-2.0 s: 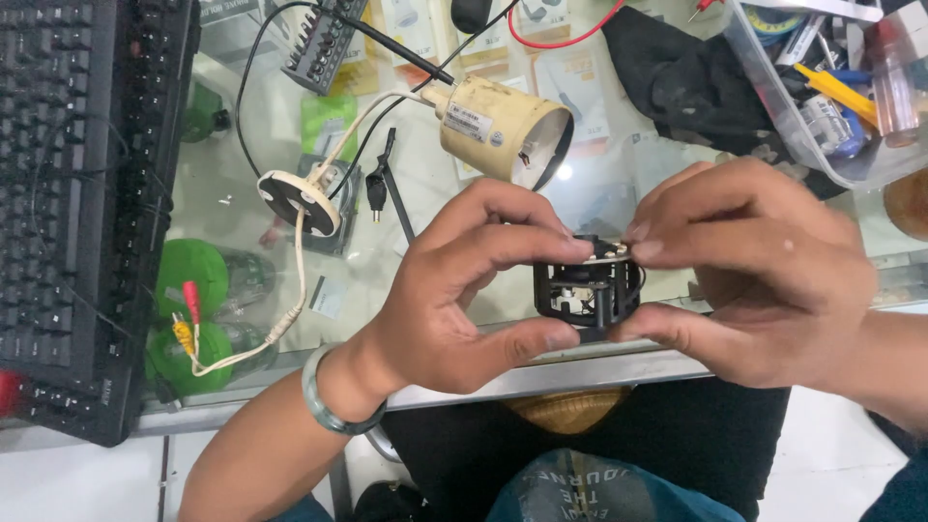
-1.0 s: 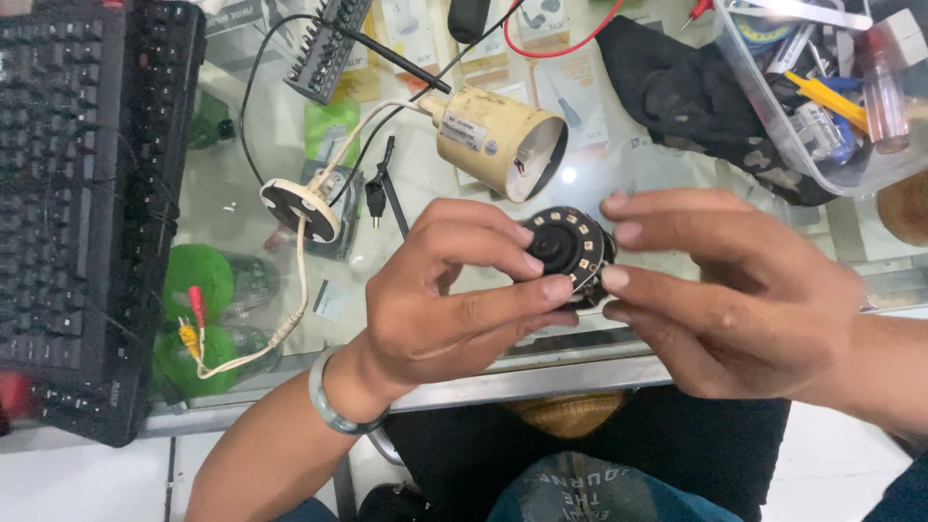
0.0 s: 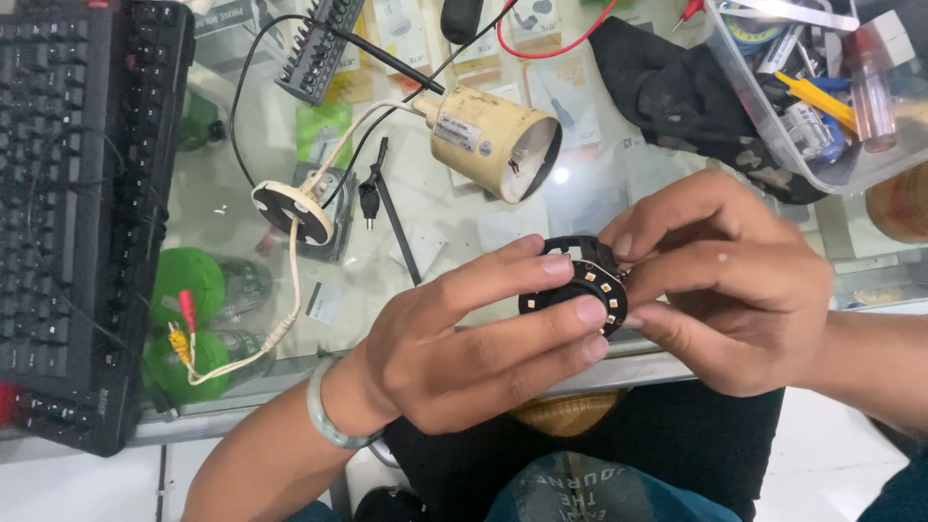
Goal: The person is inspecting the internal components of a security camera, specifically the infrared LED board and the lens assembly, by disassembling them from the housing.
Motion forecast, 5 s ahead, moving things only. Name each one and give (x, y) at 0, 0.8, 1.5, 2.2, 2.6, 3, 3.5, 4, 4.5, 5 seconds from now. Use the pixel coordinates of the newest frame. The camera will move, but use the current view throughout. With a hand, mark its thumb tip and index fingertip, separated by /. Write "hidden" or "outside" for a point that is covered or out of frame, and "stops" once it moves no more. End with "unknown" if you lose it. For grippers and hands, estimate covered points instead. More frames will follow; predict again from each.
round infrared LED board with lens assembly: (577, 300) (567, 291) (591, 288) (593, 288) (582, 275) (584, 275) (581, 284) (553, 239) (558, 247) (568, 238)
black plastic mounting bracket: (583, 254) (592, 261) (616, 268) (617, 268) (612, 261) (615, 259) (618, 266) (652, 199) (618, 194) (616, 189)
left hand: (572, 338)/(597, 335) (589, 347)/(591, 327) (583, 332)/(596, 290) (587, 324)/(600, 293) (578, 303)/(597, 288) (590, 306)/(595, 290) (583, 313)/(570, 270) (569, 286)/(535, 218) (561, 307)/(527, 211) (555, 284)/(552, 243)
right hand: (634, 313)/(621, 294) (624, 316)/(611, 296) (616, 313)/(626, 289) (616, 319)/(629, 293) (604, 312)/(625, 293) (612, 325)/(621, 297) (622, 332)/(659, 310) (665, 238)/(702, 223) (574, 307)/(591, 204) (570, 279)/(585, 201)

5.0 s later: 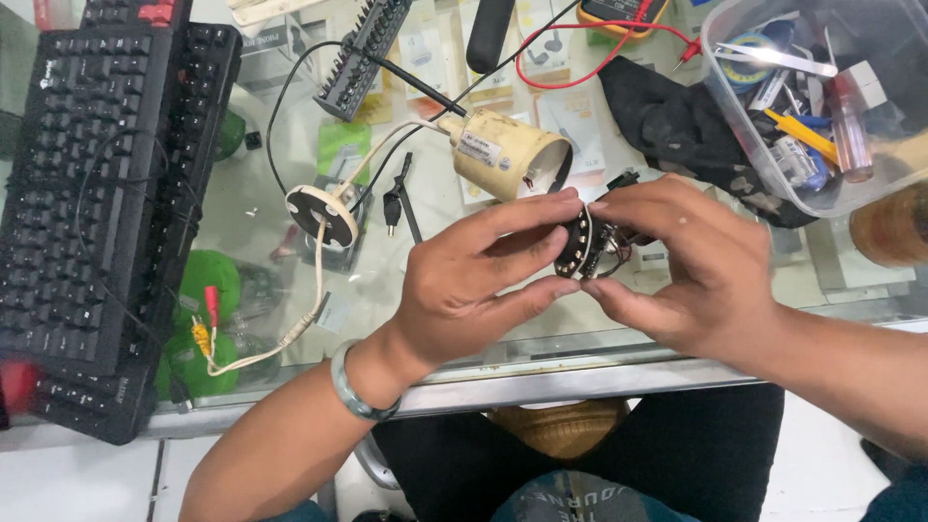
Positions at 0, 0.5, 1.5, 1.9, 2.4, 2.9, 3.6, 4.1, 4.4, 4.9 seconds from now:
round infrared LED board with lens assembly: (583, 242) (583, 253) (579, 254) (541, 207) (513, 182) (567, 221) (574, 224) (570, 227) (525, 188) (514, 192)
black plastic mounting bracket: (626, 200) (623, 213) (623, 224) (638, 197) (576, 236) (635, 173) (635, 173) (635, 173) (635, 173) (634, 197)
left hand: (569, 284)/(570, 243) (582, 294)/(582, 262) (589, 303)/(565, 266) (537, 248)/(516, 166) (487, 200)/(497, 137) (552, 250)/(546, 190) (559, 270)/(556, 222) (553, 267)/(557, 192) (495, 206)/(507, 143) (469, 190)/(521, 184)
right hand: (583, 281)/(598, 211) (590, 269)/(596, 217) (601, 281)/(593, 215) (662, 224)/(637, 147) (576, 265)/(553, 220) (571, 289)/(603, 182) (582, 262)/(602, 181) (576, 282)/(606, 185) (699, 157)/(663, 116) (619, 216)/(618, 164)

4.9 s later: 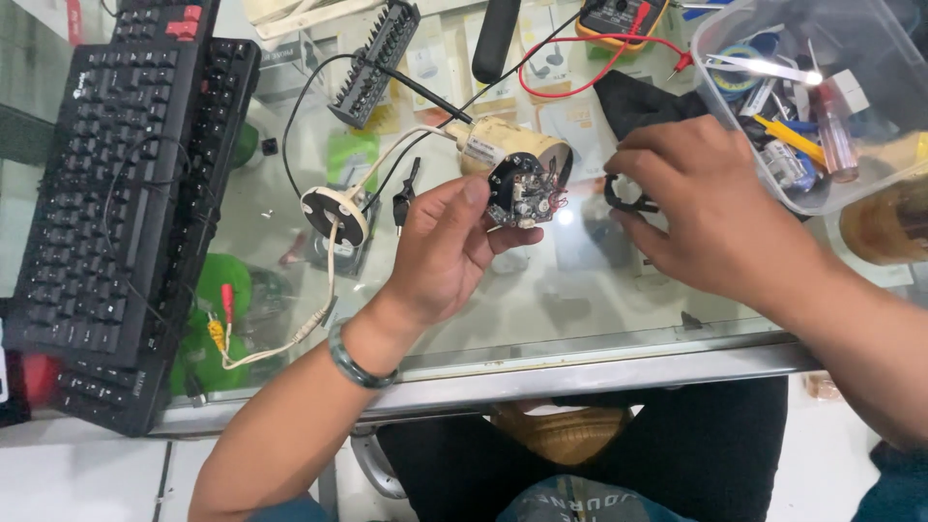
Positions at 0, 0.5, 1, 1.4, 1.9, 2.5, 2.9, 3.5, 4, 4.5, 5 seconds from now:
round infrared LED board with lens assembly: (519, 190) (516, 180) (529, 188) (545, 192) (563, 216) (567, 229) (580, 248) (583, 256) (583, 266) stops
black plastic mounting bracket: (632, 193) (621, 202) (664, 163) (633, 194) (619, 199) (609, 215) (613, 236) (617, 236) (601, 239) (612, 235) (610, 227)
left hand: (477, 188)/(526, 183) (472, 174)/(518, 149) (501, 198)/(522, 137) (543, 237)/(532, 158) (567, 258)/(548, 183) (578, 271)/(572, 214) (582, 285)/(582, 233) (589, 286)/(580, 239) (597, 300)/(581, 247) (591, 295)/(592, 254) (593, 300)/(583, 249)
right hand: (619, 216)/(617, 166) (610, 239)/(628, 203) (647, 241)/(728, 134) (622, 271)/(692, 164) (620, 270)/(674, 165) (621, 287)/(641, 171) (600, 301)/(637, 200) (598, 303)/(627, 199) (612, 285)/(604, 207) (622, 288)/(627, 206) (623, 297)/(627, 202)

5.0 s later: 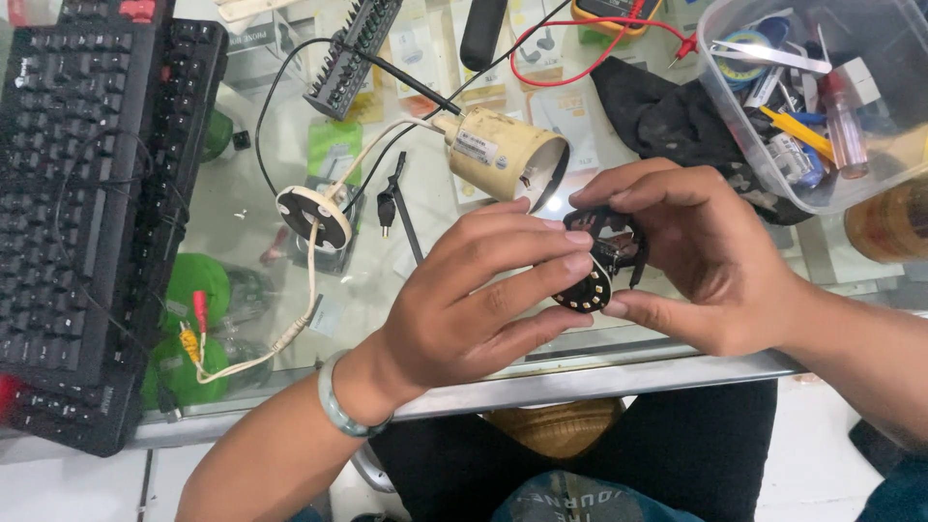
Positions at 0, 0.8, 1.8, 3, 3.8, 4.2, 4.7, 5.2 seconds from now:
round infrared LED board with lens assembly: (580, 280) (583, 288) (567, 263) (570, 263) (575, 286) (569, 303) (558, 285) (562, 268)
black plastic mounting bracket: (610, 245) (614, 257) (601, 271) (613, 258) (613, 286) (600, 311) (591, 291) (605, 263)
left hand: (589, 316)/(580, 266) (593, 323)/(587, 279) (563, 306)/(551, 280) (562, 299)/(572, 283) (546, 313)/(574, 311) (542, 324)/(556, 331) (544, 329)/(536, 278) (566, 316)/(554, 237)
right hand: (620, 310)/(626, 210) (640, 303)/(643, 235) (606, 344)/(653, 235) (632, 304)/(627, 198) (636, 319)/(633, 256) (627, 329)/(634, 307) (619, 311)/(618, 276) (611, 319)/(633, 227)

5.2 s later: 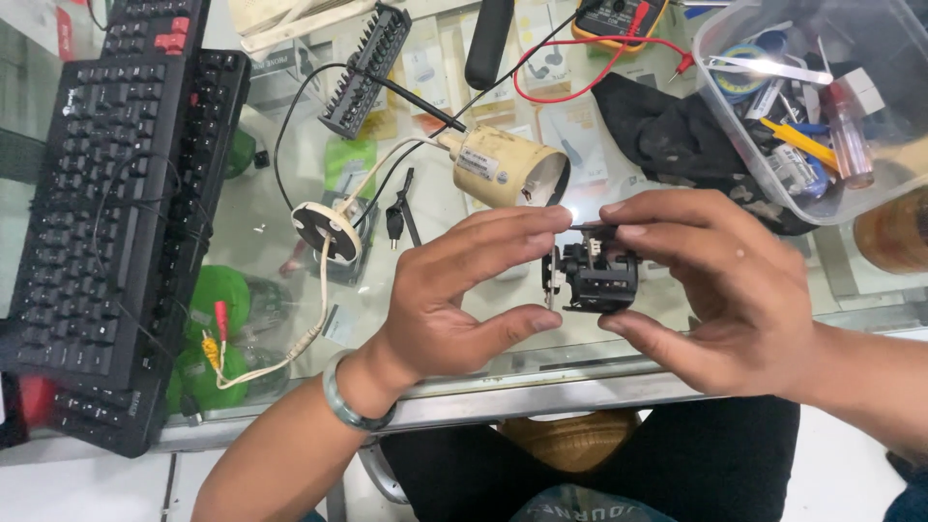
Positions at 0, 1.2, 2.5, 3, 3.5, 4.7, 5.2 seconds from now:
left hand: (562, 320)/(547, 244) (549, 296)/(555, 269) (549, 296)/(569, 286) (554, 293)/(557, 260) (554, 294)/(561, 268) (554, 307)/(564, 266) (557, 322)/(562, 250)
right hand: (607, 325)/(626, 235) (604, 299)/(625, 241) (633, 331)/(678, 197) (616, 332)/(615, 233) (618, 336)/(616, 234) (607, 343)/(622, 241) (601, 342)/(623, 244)

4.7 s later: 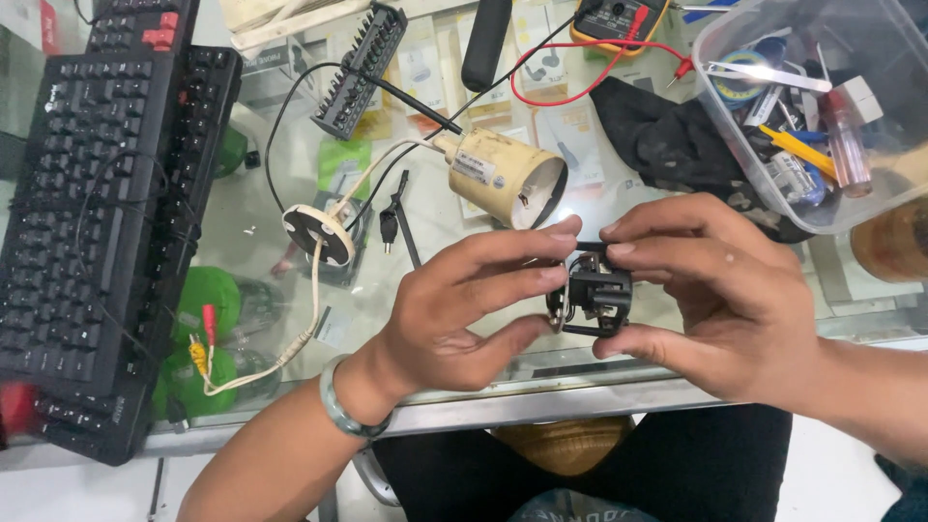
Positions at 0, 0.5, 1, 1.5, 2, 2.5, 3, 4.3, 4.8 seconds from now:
round infrared LED board with lens assembly: (566, 293) (562, 288) (554, 280) (560, 278) (561, 275) (560, 273) (561, 269) (564, 272) (564, 283)
black plastic mounting bracket: (597, 290) (595, 287) (595, 280) (595, 279) (598, 273) (599, 271) (594, 271) (593, 271) (595, 283)
left hand: (550, 318)/(561, 277) (553, 334)/(559, 261) (545, 316)/(555, 255) (551, 322)/(554, 256) (545, 304)/(556, 248) (554, 316)/(561, 244) (562, 315)/(554, 233) (569, 310)/(563, 242) (569, 315)/(563, 263)
right hand: (603, 354)/(620, 251) (598, 353)/(620, 254) (604, 338)/(618, 243) (604, 340)/(619, 241) (609, 337)/(621, 233) (613, 334)/(620, 230) (618, 319)/(605, 224) (607, 330)/(600, 230) (599, 351)/(612, 242)

